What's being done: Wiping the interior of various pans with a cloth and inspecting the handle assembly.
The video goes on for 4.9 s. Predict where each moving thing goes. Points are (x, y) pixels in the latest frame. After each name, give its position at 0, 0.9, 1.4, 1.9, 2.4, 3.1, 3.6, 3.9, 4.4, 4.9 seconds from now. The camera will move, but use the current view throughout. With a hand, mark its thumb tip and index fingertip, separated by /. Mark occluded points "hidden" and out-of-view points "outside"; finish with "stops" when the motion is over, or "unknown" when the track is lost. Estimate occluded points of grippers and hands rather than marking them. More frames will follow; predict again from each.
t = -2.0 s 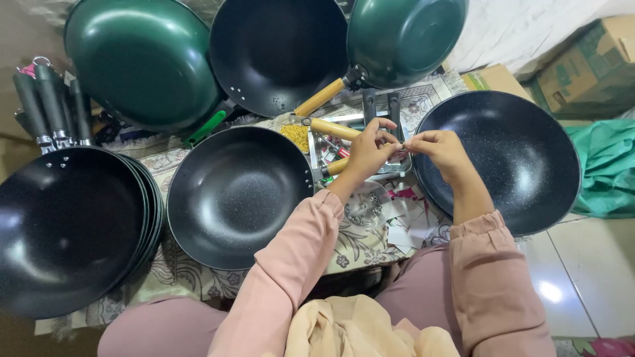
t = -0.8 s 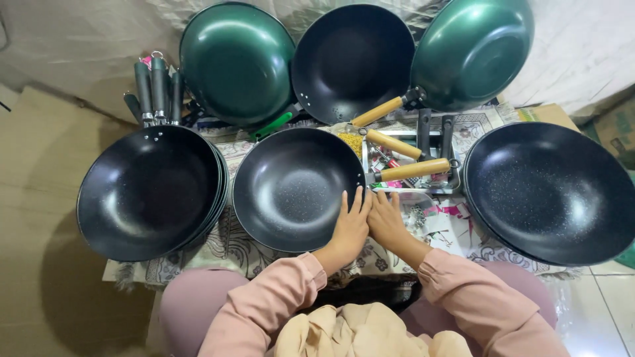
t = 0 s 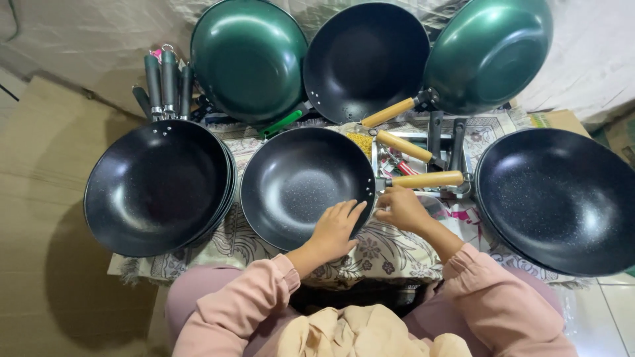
white wiping cloth: hidden (356, 193) (360, 210) (400, 184) (415, 173) (455, 170) (375, 180) (366, 193) (350, 200) (304, 157)
left hand: (355, 243)/(365, 202) (342, 183)/(350, 170) (351, 189)/(360, 185) (369, 221)/(369, 191) (371, 236)/(366, 213) (370, 235)/(366, 212) (368, 234)/(366, 212) (363, 236)/(365, 216) (339, 252)/(341, 242) (343, 262)/(343, 243)
right hand: (379, 214)/(382, 212) (389, 207)/(385, 201) (356, 212)/(365, 172) (397, 191)/(403, 168) (420, 189)/(414, 165) (464, 185)/(461, 163) (379, 194)/(372, 175) (374, 208)/(365, 197) (355, 207)/(347, 205) (315, 165)/(306, 153)

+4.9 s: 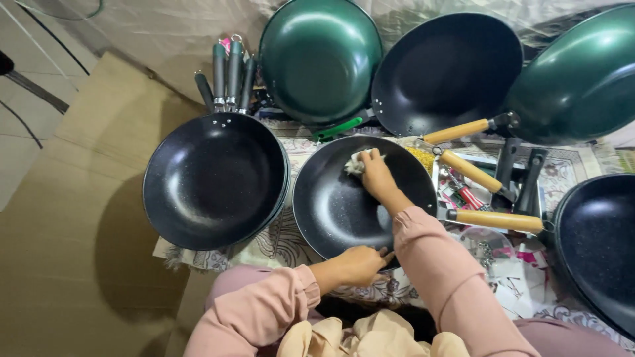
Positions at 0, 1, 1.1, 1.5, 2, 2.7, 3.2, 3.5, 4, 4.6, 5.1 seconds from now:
white wiping cloth: (357, 163) (363, 189) (355, 193) (344, 236) (380, 240) (323, 164) (360, 150) (363, 191) (371, 230) (351, 209) (388, 255)
left hand: (386, 279)/(386, 259) (332, 186)/(328, 161) (331, 189)/(324, 161) (329, 191)/(322, 163) (329, 189)/(320, 161) (317, 179)/(320, 153) (319, 185)/(320, 158) (329, 196)/(324, 166) (356, 241)/(362, 211) (339, 208)/(346, 189) (383, 254)/(378, 256)
right hand: (367, 173)/(360, 159) (368, 200)/(365, 184) (360, 204)/(357, 189) (351, 247)/(341, 231) (385, 247)/(375, 233) (322, 197)/(312, 171) (365, 164)/(359, 144) (367, 202)/(368, 183) (392, 233)/(378, 222) (474, 227)/(464, 207) (478, 230)/(467, 209)

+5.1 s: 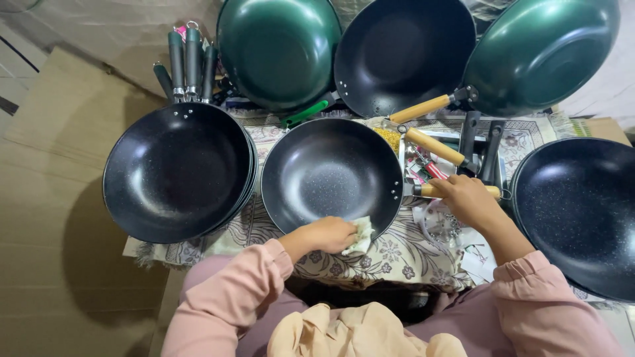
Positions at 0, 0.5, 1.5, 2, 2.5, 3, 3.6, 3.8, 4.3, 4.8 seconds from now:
white wiping cloth: (360, 235) (305, 205) (300, 207) (392, 221) (401, 154) (310, 144) (317, 186) (343, 194) (343, 222) (350, 202)
left hand: (354, 234)/(351, 236) (309, 217)/(301, 185) (305, 189)/(289, 182) (396, 228)/(380, 221) (409, 166)/(387, 136) (304, 144)/(302, 127) (322, 194)/(300, 173) (342, 206)/(337, 179) (331, 230)/(334, 225) (353, 211)/(350, 183)

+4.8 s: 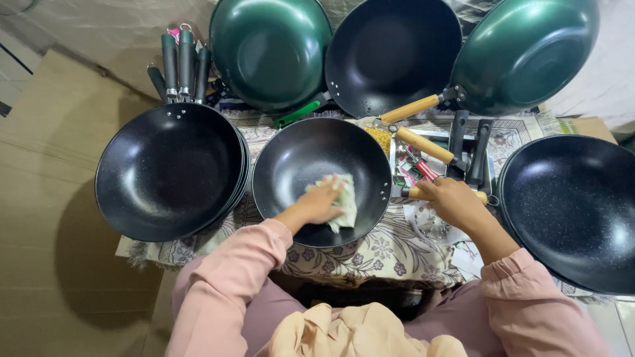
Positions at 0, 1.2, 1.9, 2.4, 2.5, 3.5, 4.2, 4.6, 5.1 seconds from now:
white wiping cloth: (341, 202) (310, 181) (362, 206) (286, 163) (287, 158) (389, 158) (333, 223) (282, 188) (281, 157)
left hand: (345, 211)/(341, 184) (317, 194)/(313, 169) (359, 219)/(366, 204) (286, 179)/(288, 159) (287, 180)/(287, 156) (390, 172)/(392, 147) (325, 235)/(333, 226) (286, 196)/(282, 189) (276, 170)/(279, 154)

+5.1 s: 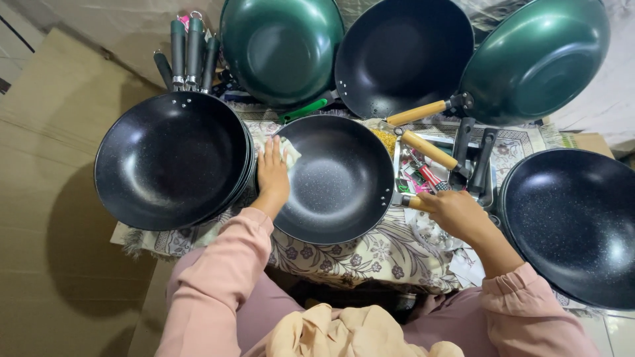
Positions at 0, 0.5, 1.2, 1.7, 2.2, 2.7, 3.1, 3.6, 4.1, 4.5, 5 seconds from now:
green wok with black interior and wooden handle: (325, 179) (326, 179) (326, 180) (326, 179) (327, 179) (328, 180) (340, 182) (352, 191) (359, 186) (351, 174) (349, 176)
white wiping cloth: (287, 153) (337, 204) (309, 181) (299, 159) (358, 204) (372, 214) (382, 211) (367, 204) (321, 154) (312, 122) (336, 126)
left hand: (281, 166)/(286, 150) (328, 222)/(338, 202) (305, 189)/(310, 171) (299, 165)/(297, 156) (349, 218)/(359, 201) (368, 239)/(369, 212) (377, 229)/(369, 226) (371, 224)/(360, 213) (338, 181)/(340, 173) (323, 143)/(317, 128) (343, 143)/(357, 128)
right hand: (432, 218)/(419, 197) (433, 219)/(419, 198) (433, 219)/(420, 198) (433, 219)/(420, 199) (434, 219)/(421, 198) (443, 212)/(428, 193) (466, 182)/(460, 167) (469, 154)/(463, 148) (438, 150)/(431, 136) (432, 129)/(421, 151) (424, 129)/(414, 150)

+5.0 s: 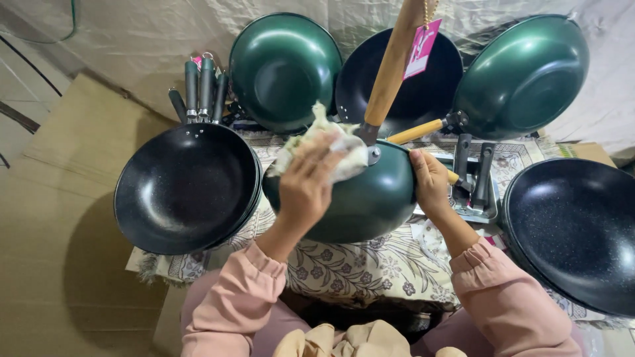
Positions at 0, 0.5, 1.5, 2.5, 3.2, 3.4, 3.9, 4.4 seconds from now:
green wok with black interior and wooden handle: (345, 194) (338, 197) (336, 197) (332, 194) (327, 197) (326, 198) (325, 196) (325, 193)
white wiping cloth: (327, 149) (382, 167) (390, 130) (337, 146) (338, 154) (343, 157) (382, 158) (370, 151)
left hand: (335, 164)/(347, 150) (374, 167)/(393, 145) (375, 125)/(360, 76) (325, 163)/(314, 163) (324, 160)/(315, 169) (323, 155)/(318, 170) (327, 154)/(323, 145) (329, 153)/(316, 141)
right hand: (413, 147)/(406, 167) (407, 165)/(398, 175) (408, 165)/(404, 184) (314, 191)/(309, 160) (329, 164)/(337, 164) (346, 163)/(349, 168) (385, 159)/(396, 171) (354, 178)/(358, 143)

